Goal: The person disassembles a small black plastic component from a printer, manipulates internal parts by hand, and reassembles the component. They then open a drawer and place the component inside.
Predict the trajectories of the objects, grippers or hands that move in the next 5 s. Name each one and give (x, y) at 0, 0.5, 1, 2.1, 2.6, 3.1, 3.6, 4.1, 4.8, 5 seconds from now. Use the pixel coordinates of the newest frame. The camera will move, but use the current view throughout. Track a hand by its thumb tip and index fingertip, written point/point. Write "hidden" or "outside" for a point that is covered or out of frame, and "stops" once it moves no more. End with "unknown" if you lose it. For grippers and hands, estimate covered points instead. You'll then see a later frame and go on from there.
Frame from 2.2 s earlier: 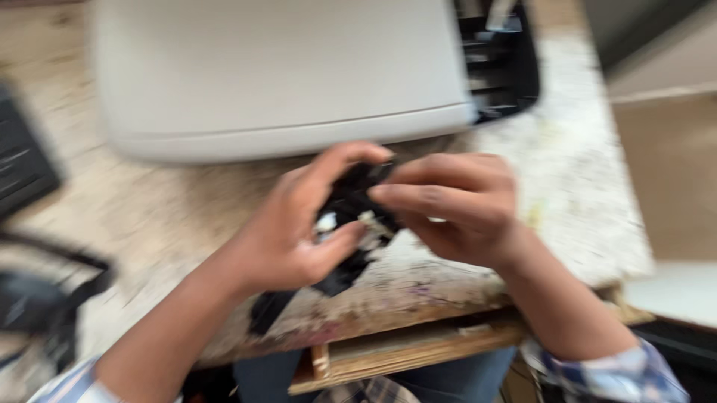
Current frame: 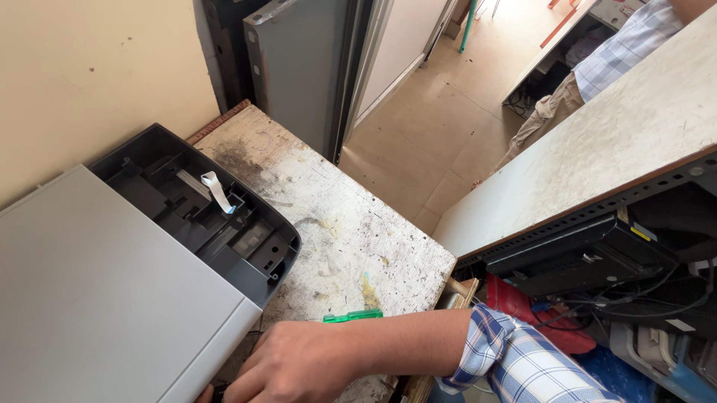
black plastic printer scanner assembly: (218, 393) outside outside outside outside outside outside outside outside outside

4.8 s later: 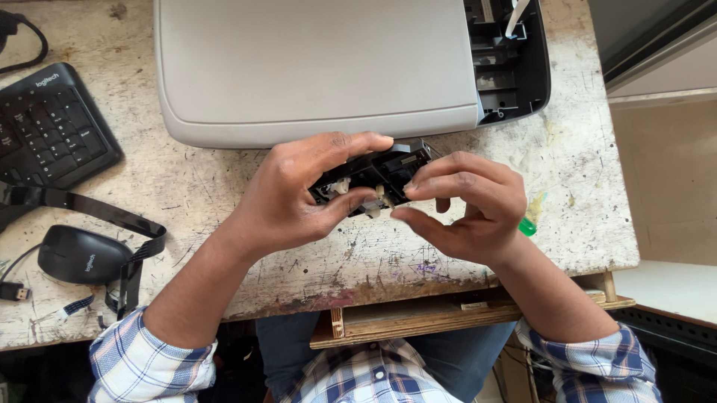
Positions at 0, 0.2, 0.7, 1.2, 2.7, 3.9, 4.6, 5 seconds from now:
right hand: (396, 213)/(411, 191) (409, 194)/(417, 188) (410, 188)/(390, 185) (398, 192)/(397, 190) (401, 184)/(413, 202) (399, 194)/(418, 214) (402, 193)/(428, 222) (398, 195)/(419, 219)

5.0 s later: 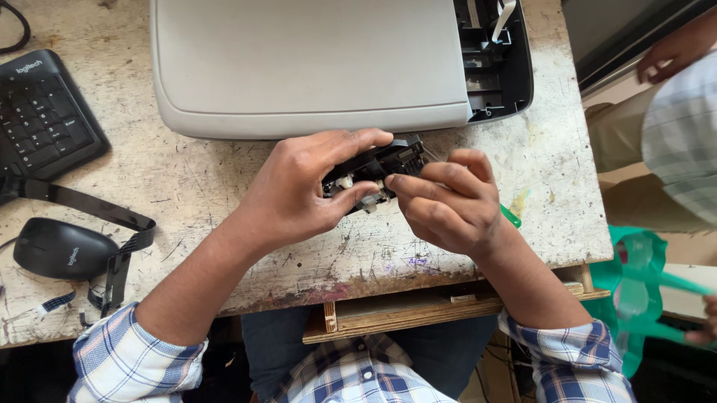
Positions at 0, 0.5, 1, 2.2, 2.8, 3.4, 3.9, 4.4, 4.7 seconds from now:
black plastic printer scanner assembly: (370, 169) (373, 168) (369, 185) (376, 167) (377, 167) (373, 173) (379, 181) (386, 182) (388, 183)
left hand: (378, 196)/(390, 137) (383, 193)/(387, 129) (380, 184)/(380, 119) (379, 192)/(380, 127) (381, 196)/(384, 133) (380, 195)/(385, 137) (376, 201)/(386, 153) (378, 204)/(388, 163) (380, 206)/(394, 167)
right hand: (396, 186)/(417, 208) (410, 184)/(424, 176) (442, 167)/(445, 138) (429, 166)/(414, 147) (413, 182)/(414, 153) (430, 180)/(411, 156) (422, 186)/(406, 167) (429, 177)/(424, 164) (433, 178)/(429, 170)

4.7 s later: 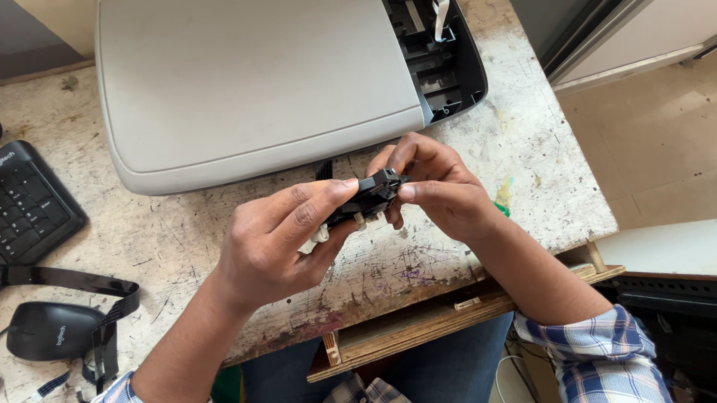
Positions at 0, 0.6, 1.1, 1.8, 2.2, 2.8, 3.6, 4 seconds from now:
black plastic printer scanner assembly: (358, 199) (342, 187) (356, 200) (378, 204) stops
left hand: (356, 224)/(352, 182) (345, 211)/(327, 163) (354, 227)/(337, 195) (365, 237)/(370, 221) (372, 238)/(370, 218) (374, 239)/(372, 221) (372, 242)/(364, 212) (369, 238)/(362, 210)
right hand: (404, 186)/(400, 178) (388, 192)/(407, 160) (399, 200)/(406, 186) (417, 196)/(424, 167) (418, 193)/(406, 177) (416, 200)/(407, 181) (421, 200)/(413, 182) (422, 194)/(407, 180)

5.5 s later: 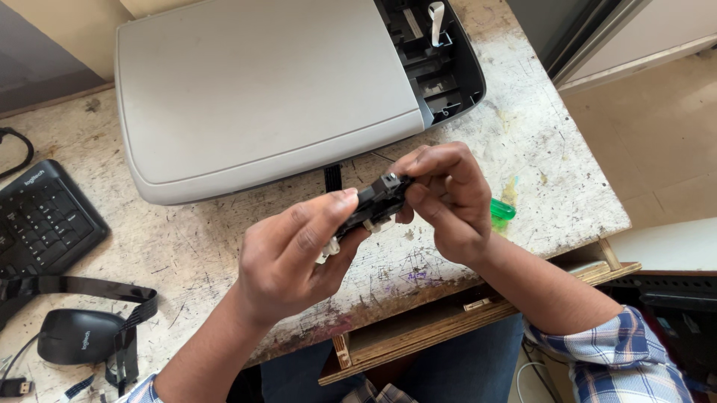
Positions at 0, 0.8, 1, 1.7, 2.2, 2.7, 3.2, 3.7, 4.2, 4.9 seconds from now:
black plastic printer scanner assembly: (370, 205) (345, 208) (345, 207) (347, 205) (350, 200) (353, 205) (358, 207) (354, 212) (346, 215) (315, 199)
left hand: (368, 236)/(352, 203) (356, 210)/(333, 150) (354, 209)/(331, 148) (354, 212)/(334, 152) (360, 221)/(339, 162) (366, 223)/(350, 163) (367, 225)/(356, 164) (366, 223)/(352, 161) (356, 216)/(341, 156) (312, 179)/(283, 124)
right hand: (415, 189)/(417, 171) (404, 170)/(411, 150) (411, 165)/(413, 148) (408, 170)/(407, 146) (410, 176)/(414, 148) (398, 177)/(410, 146) (394, 180)/(409, 152) (405, 178)/(409, 154) (412, 171)/(408, 151) (379, 204)/(366, 194)

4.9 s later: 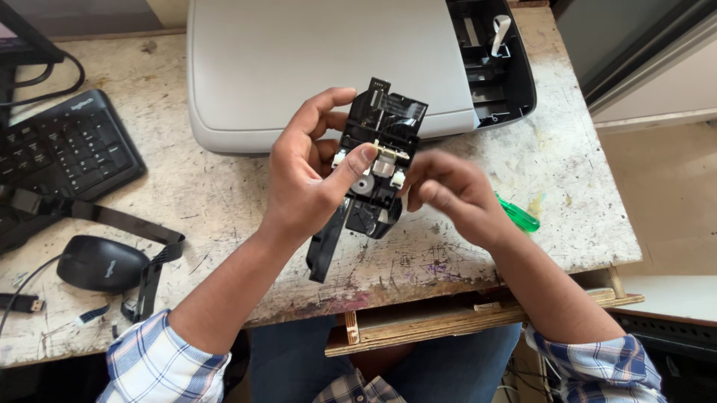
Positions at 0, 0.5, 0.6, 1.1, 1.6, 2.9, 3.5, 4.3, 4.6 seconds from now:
black plastic printer scanner assembly: (372, 168) (380, 166) (383, 168) (406, 152) (440, 165) (414, 231) (403, 259) stops
wooden desk drawer: (473, 321) (473, 321) (473, 321) (473, 321) (473, 321) (471, 311) (477, 338) outside outside
left hand: (371, 150)/(351, 94) (381, 164)/(355, 95) (375, 165)/(355, 95) (375, 169)/(393, 141) (404, 223)/(405, 150) (398, 265)/(409, 196) (417, 241)/(404, 192) (342, 266)/(315, 214) (343, 272)/(313, 215)
right hand: (424, 185)/(406, 177) (410, 194)/(393, 182) (416, 187)/(397, 178) (434, 177)/(416, 167) (439, 170)/(425, 157) (510, 273)/(507, 277) (512, 286)/(508, 296) outside/(539, 402) outside/(508, 378)

